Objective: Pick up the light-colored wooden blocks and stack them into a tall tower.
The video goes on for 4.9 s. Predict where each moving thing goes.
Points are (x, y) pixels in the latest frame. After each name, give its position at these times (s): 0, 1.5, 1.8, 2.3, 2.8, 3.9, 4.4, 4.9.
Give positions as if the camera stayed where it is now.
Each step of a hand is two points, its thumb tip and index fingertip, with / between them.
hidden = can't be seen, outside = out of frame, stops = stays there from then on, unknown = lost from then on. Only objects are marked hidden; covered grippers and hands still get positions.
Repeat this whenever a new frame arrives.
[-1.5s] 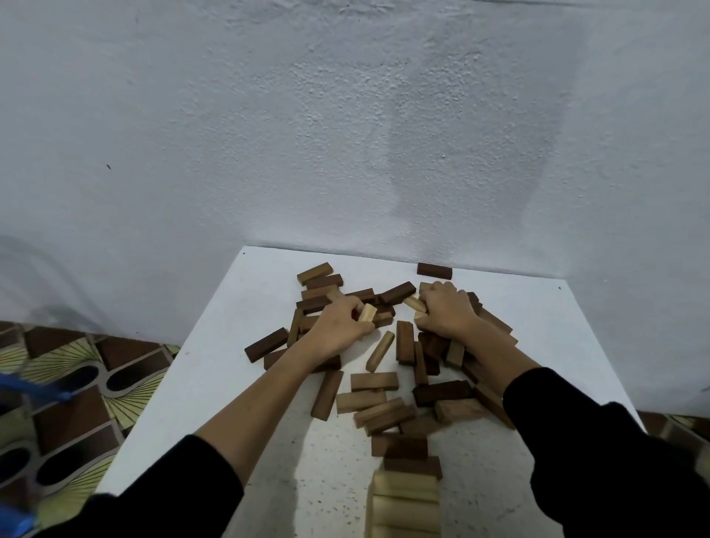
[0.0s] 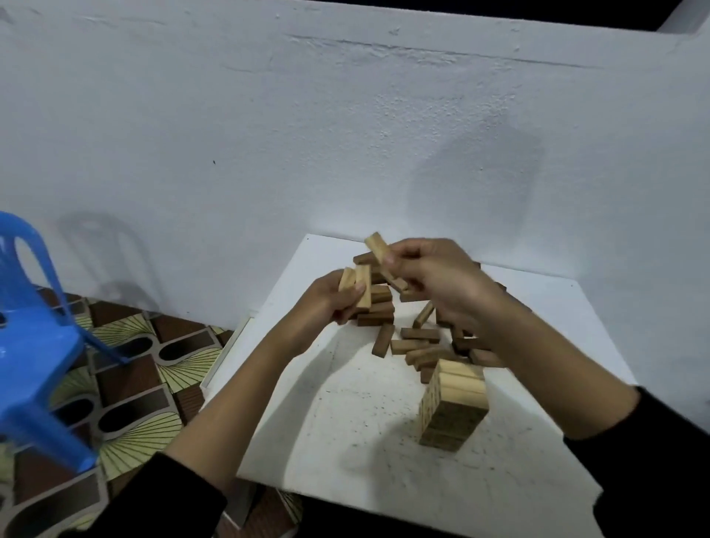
set of three light wooden blocks: (361, 284) (329, 377) (329, 383) (329, 385) (326, 372) (465, 376) stops
left hand: (366, 284)/(364, 295) (322, 380)/(322, 346) (326, 404)/(323, 344) (327, 404)/(326, 346) (323, 393)/(320, 329) (467, 397)/(464, 310) (465, 405)/(459, 317) (464, 405)/(461, 317)
right hand: (380, 258)/(377, 262) (329, 393)/(339, 352) (330, 398)/(336, 350) (329, 399)/(332, 354) (327, 388)/(327, 336) (467, 405)/(469, 333) stops

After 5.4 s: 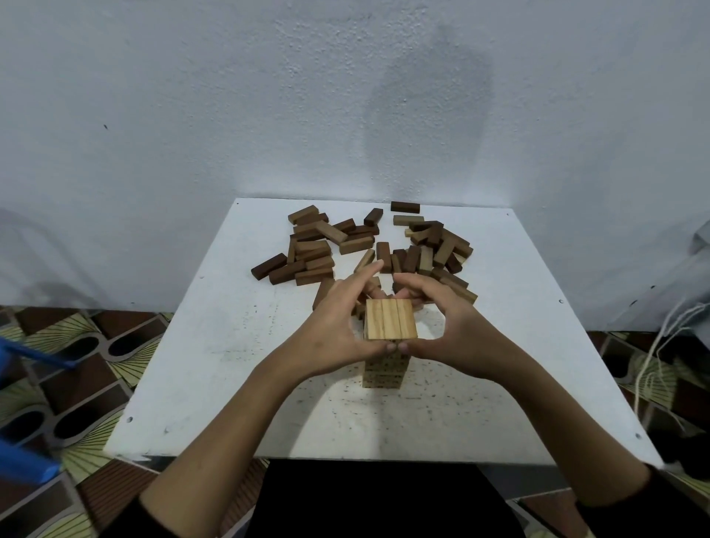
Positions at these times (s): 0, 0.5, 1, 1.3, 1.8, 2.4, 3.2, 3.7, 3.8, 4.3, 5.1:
left hand: (397, 344)/(386, 260) (344, 282)/(366, 275) (346, 290)/(370, 285) (344, 294)/(370, 284) (388, 349)/(358, 267) (395, 347)/(366, 264) (358, 294)/(348, 259) (368, 254)/(377, 252) (380, 246)/(388, 246) (415, 234)/(423, 232) (419, 225)/(417, 231)
right hand: (391, 346)/(393, 273) (420, 285)/(404, 272) (427, 304)/(397, 284) (426, 304)/(397, 285) (397, 350)/(407, 275) (392, 346)/(398, 276) (429, 297)/(429, 256) (452, 255)/(434, 250) (440, 254)/(426, 247) (469, 253)/(460, 252) (447, 251)/(442, 240)

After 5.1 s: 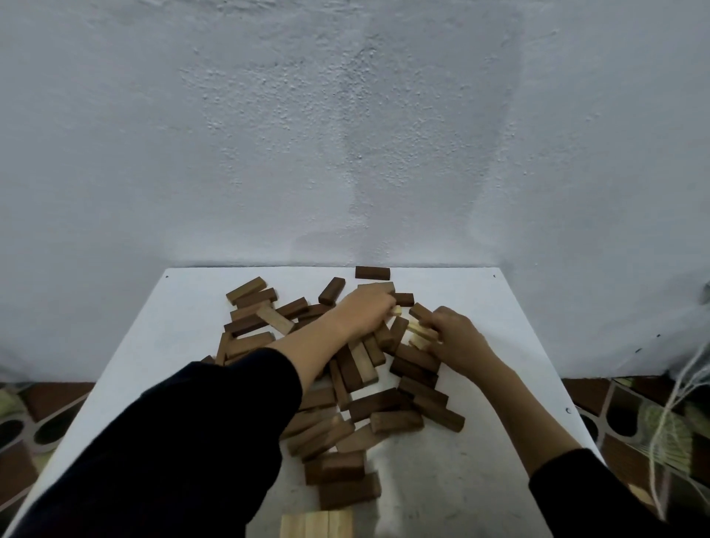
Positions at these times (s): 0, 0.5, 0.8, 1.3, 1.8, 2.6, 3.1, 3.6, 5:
set of three light wooden blocks: (419, 334) (414, 331) (419, 317) (336, 288) (179, 416) (191, 511) (182, 510) (176, 512) (165, 509)
left hand: (387, 304)/(386, 308) (387, 302)/(387, 302) (393, 289)/(388, 288) (332, 298)/(331, 283) (166, 448)/(177, 405) (177, 510)/(174, 471) (156, 482)/(156, 464) (179, 535)/(155, 452) (171, 523)/(135, 450)
right hand: (423, 338)/(416, 322) (412, 337)/(412, 310) (416, 326)/(424, 319) (328, 295)/(346, 297) (179, 405)/(191, 371) (214, 520)/(220, 490) outside/(200, 493) (207, 536)/(199, 492) outside/(195, 463)

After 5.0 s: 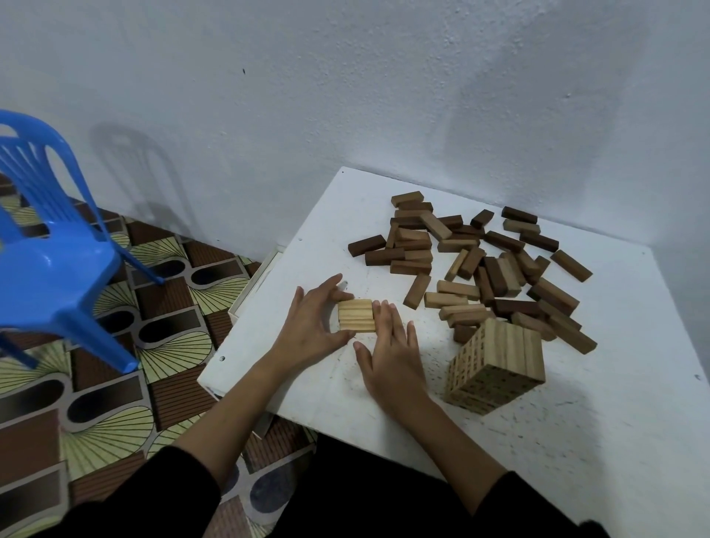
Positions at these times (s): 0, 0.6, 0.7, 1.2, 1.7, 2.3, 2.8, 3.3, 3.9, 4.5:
set of three light wooden blocks: (356, 315) (356, 316) (356, 316) (355, 316) (355, 315) (355, 316) (345, 309) (387, 241) (527, 334) (520, 342)
left hand: (356, 327)/(342, 272) (354, 328)/(341, 272) (354, 327)/(341, 272) (354, 329)/(340, 271) (355, 328)/(340, 271) (356, 327)/(339, 272) (354, 324)/(328, 261) (389, 269)/(367, 170) (517, 359)/(524, 257) (505, 373)/(516, 271)
right hand: (356, 335)/(380, 294) (363, 339)/(381, 323) (363, 339)/(381, 324) (364, 338)/(378, 320) (360, 334)/(377, 314) (359, 336)/(376, 316) (359, 321)/(381, 278) (396, 258)/(411, 183) (530, 362)/(548, 290) (514, 376)/(545, 296)

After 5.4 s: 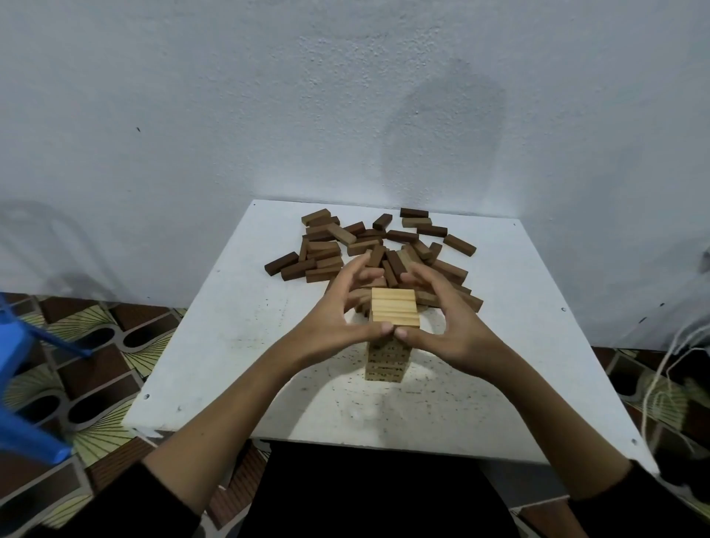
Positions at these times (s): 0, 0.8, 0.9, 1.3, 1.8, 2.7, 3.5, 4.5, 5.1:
left hand: (396, 324)/(374, 257) (355, 302)/(395, 287) (356, 302)/(391, 284) (394, 332)/(357, 262) (391, 337)/(373, 256) (401, 333)/(374, 257) (354, 291)/(404, 297) (389, 341)/(374, 264) (396, 338)/(375, 262)
right hand: (390, 329)/(405, 262) (427, 309)/(403, 285) (428, 309)/(405, 284) (391, 338)/(417, 270) (394, 334)/(406, 262) (394, 330)/(402, 264) (434, 295)/(387, 289) (397, 341)/(408, 262) (394, 338)/(401, 263)

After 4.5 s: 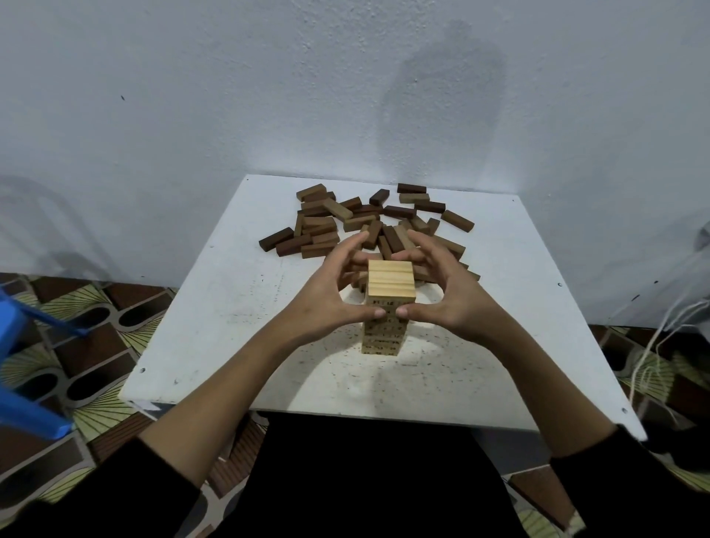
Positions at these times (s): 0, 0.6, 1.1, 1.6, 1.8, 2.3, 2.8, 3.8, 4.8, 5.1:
left hand: (386, 313)/(371, 235) (393, 309)/(372, 234) (394, 303)/(369, 231) (396, 300)/(370, 231) (392, 298)/(364, 243) (383, 291)/(366, 246) (384, 291)/(366, 247) (377, 362)/(373, 297) (377, 354)/(378, 299) (379, 354)/(377, 297)
right hand: (393, 313)/(406, 234) (391, 310)/(399, 235) (390, 306)/(401, 234) (392, 305)/(405, 238) (388, 301)/(405, 251) (390, 298)/(404, 249) (395, 296)/(408, 249) (386, 359)/(393, 295) (382, 355)/(390, 295) (381, 352)/(389, 294)

